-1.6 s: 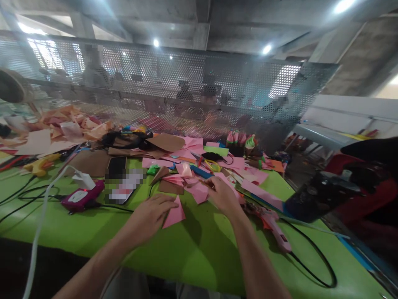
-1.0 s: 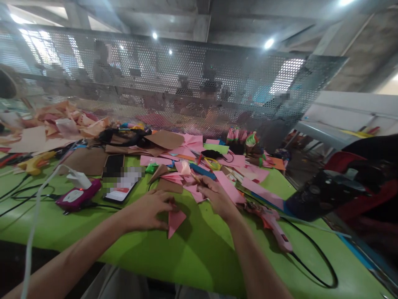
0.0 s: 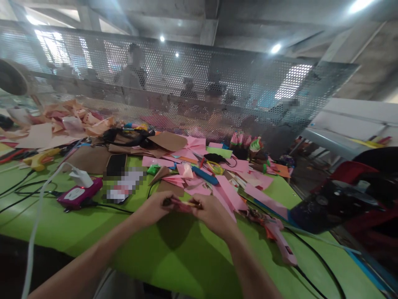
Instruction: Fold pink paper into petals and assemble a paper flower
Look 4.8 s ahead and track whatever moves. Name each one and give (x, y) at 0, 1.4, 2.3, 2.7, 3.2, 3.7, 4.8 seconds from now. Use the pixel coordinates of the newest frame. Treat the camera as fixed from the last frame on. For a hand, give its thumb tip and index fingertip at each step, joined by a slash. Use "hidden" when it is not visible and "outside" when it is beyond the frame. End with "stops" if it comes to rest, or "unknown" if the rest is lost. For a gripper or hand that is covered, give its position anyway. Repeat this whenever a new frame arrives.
pink folded paper triangle: (183, 206) (178, 209) (181, 213) (179, 212) stops
thin wooden stick: (186, 203) (182, 189) (179, 208) (178, 208) (172, 215) (175, 219) (181, 223)
left hand: (176, 207)/(179, 204) (170, 215)/(178, 212) (172, 216)/(181, 215) (172, 219)/(175, 221) (168, 221)/(172, 225) (170, 223)/(173, 225) (170, 225)/(174, 228)
right hand: (194, 210)/(189, 211) (190, 197)/(179, 185) (191, 218)/(184, 212) (189, 218)/(184, 213) (183, 222)/(177, 218) (186, 230)/(181, 225) (188, 223)/(184, 225)

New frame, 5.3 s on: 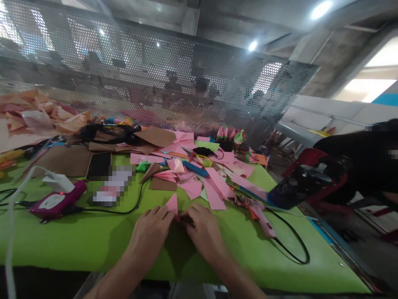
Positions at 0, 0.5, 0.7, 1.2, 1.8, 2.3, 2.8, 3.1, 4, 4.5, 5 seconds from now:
pink folded paper triangle: (173, 205) (172, 206) (172, 206) (172, 205) (173, 203) (173, 203) (174, 201) (175, 199) (177, 198) hidden hidden
left hand: (165, 219)/(173, 218) (163, 222)/(174, 220) (163, 223)/(175, 218) (166, 219)/(178, 211) (168, 217)/(179, 206) (164, 228)/(176, 212) (169, 221)/(177, 206) (169, 219)/(178, 203) (171, 222)/(180, 201) (173, 214)/(180, 197) (176, 208)/(180, 194)
right hand: (183, 219)/(182, 222) (184, 217)/(183, 222) (185, 218)/(182, 222) (187, 224)/(178, 216) (184, 224)/(178, 213) (184, 223)/(178, 210) (184, 226)/(178, 209) (183, 224)/(178, 206) (184, 216)/(181, 199) (182, 214)/(180, 198) (180, 210)/(180, 195)

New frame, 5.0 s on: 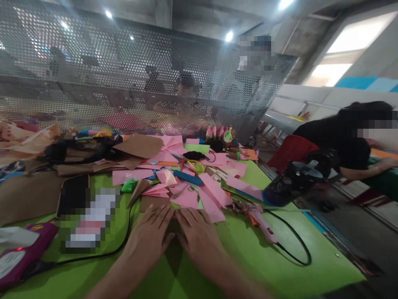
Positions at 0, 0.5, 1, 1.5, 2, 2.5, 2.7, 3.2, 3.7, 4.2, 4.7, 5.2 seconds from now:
pink folded paper triangle: hidden hidden hidden hidden hidden hidden hidden (172, 210) (174, 216) (177, 212) (189, 215) (185, 201)
thin wooden stick: hidden hidden hidden hidden hidden hidden hidden hidden (184, 218) (175, 205) (185, 207) (208, 190)
left hand: (171, 230)/(174, 212) (170, 232)/(174, 212) (168, 236)/(174, 216) (169, 239)/(174, 217) (170, 234)/(174, 213) (172, 231)/(175, 210) (168, 240)/(174, 217) (160, 220)/(168, 199) (161, 219)/(174, 210) (169, 216)/(167, 191) (183, 221)/(183, 215) (153, 196)/(161, 182)
right hand: (175, 233)/(174, 214) (174, 235)/(174, 213) (174, 238)/(173, 217) (175, 239)/(173, 216) (175, 234)/(174, 213) (175, 231)/(174, 212) (174, 238)/(172, 216) (187, 220)/(184, 215) (188, 217)/(185, 218) (193, 214)/(184, 207) (200, 215)/(191, 202) (217, 200)/(212, 190)

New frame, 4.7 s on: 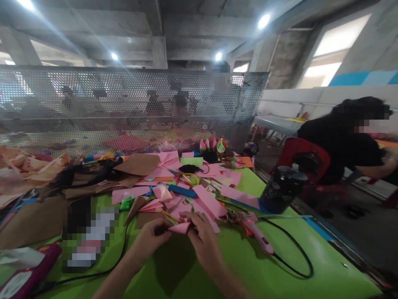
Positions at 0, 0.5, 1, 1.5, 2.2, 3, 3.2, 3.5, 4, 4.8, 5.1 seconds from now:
pink folded paper triangle: (180, 228) (176, 214) (176, 214) (176, 214) (176, 214) hidden hidden hidden hidden hidden hidden
thin wooden stick: (174, 219) (195, 201) (192, 201) (188, 201) (190, 204) (176, 217) (169, 222) (168, 223) (167, 222) (172, 231) (171, 229)
pink folded paper triangle: hidden (155, 206) (154, 206) (156, 206) (154, 205) (167, 247) (164, 248) (164, 248) (165, 250) (166, 253) (162, 234)
left hand: (173, 233)/(174, 228) (147, 211)/(154, 197) (144, 208)/(148, 208) (150, 211)/(151, 204) (149, 210)/(149, 206) (157, 254)/(168, 247) (159, 260)/(167, 252) (160, 265)/(167, 251) (152, 244)/(163, 242) (162, 239)/(168, 240) (147, 248)/(152, 237)
right hand: (189, 227)/(180, 214) (203, 210)/(200, 201) unknown

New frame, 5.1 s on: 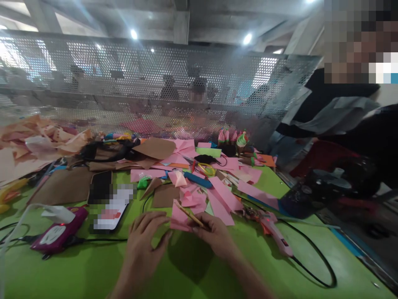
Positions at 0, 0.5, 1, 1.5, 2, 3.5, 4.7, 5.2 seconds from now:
thin wooden stick: (190, 215) (190, 221) (179, 223) (183, 234) (186, 239) hidden hidden hidden
pink folded paper triangle: (180, 218) (183, 224) (185, 235) (186, 231) (186, 234) (186, 230) (184, 229) (182, 228)
left hand: (166, 229)/(171, 219) (169, 232)/(181, 233) (173, 240)/(182, 239) (174, 244)/(181, 245) (181, 249)/(182, 250) (180, 242)/(184, 246) (177, 248)/(186, 250) (176, 248)/(187, 244)
right hand: (192, 229)/(189, 226) (189, 230)/(188, 230) (191, 229)/(187, 224) (191, 240)/(188, 240) (197, 245)/(188, 244) (198, 247)/(189, 241) (194, 246)/(193, 248) (193, 246)/(192, 247)

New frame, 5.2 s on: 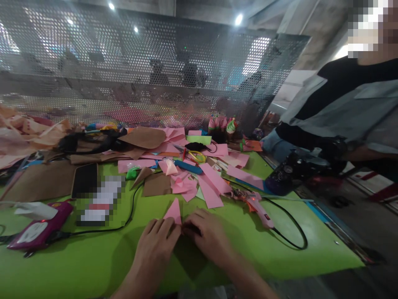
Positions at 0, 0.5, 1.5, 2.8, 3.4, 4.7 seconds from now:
left hand: (168, 231)/(179, 226) (171, 226)/(178, 227) (165, 232)/(179, 226) (167, 228)/(180, 217) (171, 222)/(183, 211) (174, 228)/(182, 209)
right hand: (184, 227)/(184, 229) (189, 230)/(183, 229) (188, 226)/(186, 228) (190, 230)/(180, 223) (187, 233)/(180, 221) (187, 228)/(181, 211)

